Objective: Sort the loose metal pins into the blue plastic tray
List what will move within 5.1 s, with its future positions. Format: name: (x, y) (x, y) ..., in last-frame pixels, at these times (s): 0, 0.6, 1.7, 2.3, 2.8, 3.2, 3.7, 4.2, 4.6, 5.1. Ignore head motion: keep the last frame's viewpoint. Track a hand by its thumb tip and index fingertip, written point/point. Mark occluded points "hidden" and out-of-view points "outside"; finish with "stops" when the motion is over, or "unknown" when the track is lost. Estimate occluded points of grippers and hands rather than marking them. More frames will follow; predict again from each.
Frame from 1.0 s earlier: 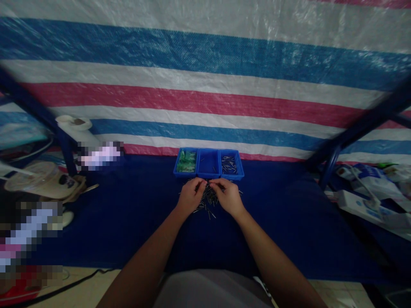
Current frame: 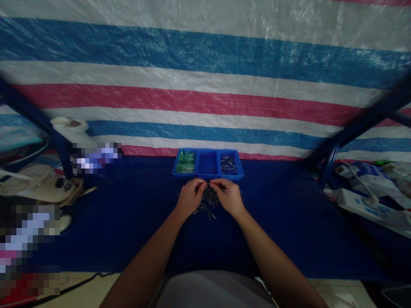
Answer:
right hand: (212, 183)/(209, 182) (213, 183)/(210, 183) (213, 183)/(208, 183) (214, 182)/(209, 181) (214, 183)/(209, 181) (214, 181)/(211, 181) (212, 184)/(209, 182) (210, 185)/(208, 184) (210, 184)/(210, 185) (211, 182)/(209, 191)

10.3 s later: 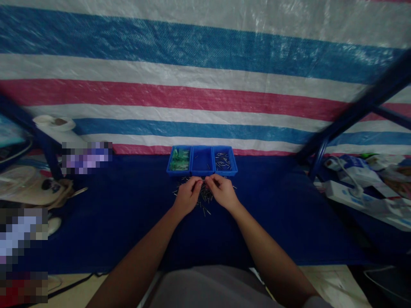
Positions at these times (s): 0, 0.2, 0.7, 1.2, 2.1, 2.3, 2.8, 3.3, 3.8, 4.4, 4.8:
metal pin: (204, 179) (205, 178) (219, 166) hidden hidden hidden hidden hidden hidden hidden hidden
left hand: (201, 182)/(203, 183) (202, 182)/(203, 182) (193, 177)/(196, 177) (194, 179)/(196, 176) (196, 180)/(198, 177) (196, 180)/(198, 177) (196, 180)/(199, 179) (196, 181)/(199, 179) (197, 181)/(200, 180) (202, 183)/(203, 180) (200, 182)/(200, 183)
right hand: (207, 178)/(206, 185) (208, 176)/(210, 187) (218, 168)/(216, 166) (206, 190)/(206, 188) (209, 190)/(206, 188) (208, 189)/(205, 188) (209, 189)/(204, 186) (210, 185)/(205, 178) (209, 185)/(204, 181) (207, 183)/(203, 175) (207, 183)/(204, 174)

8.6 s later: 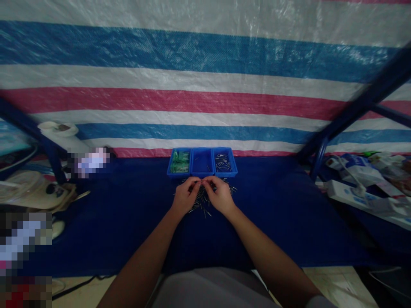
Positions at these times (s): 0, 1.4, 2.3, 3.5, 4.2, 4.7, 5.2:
right hand: (205, 182)/(202, 182) (202, 182)/(204, 180) (205, 180)/(203, 183) (204, 182)/(202, 187) (204, 182)/(206, 195) stops

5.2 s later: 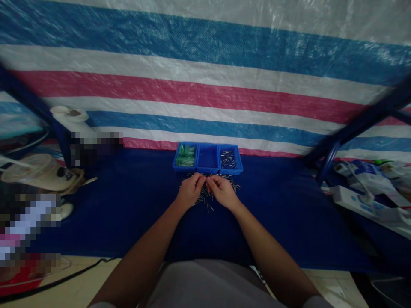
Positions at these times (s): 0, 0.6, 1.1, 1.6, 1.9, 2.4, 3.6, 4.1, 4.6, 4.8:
right hand: (208, 178)/(209, 188) (209, 176)/(210, 187) (215, 169)/(209, 175) (207, 188)/(204, 185) (209, 186)/(203, 184) (210, 186)/(203, 182) (209, 178)/(211, 172) stops

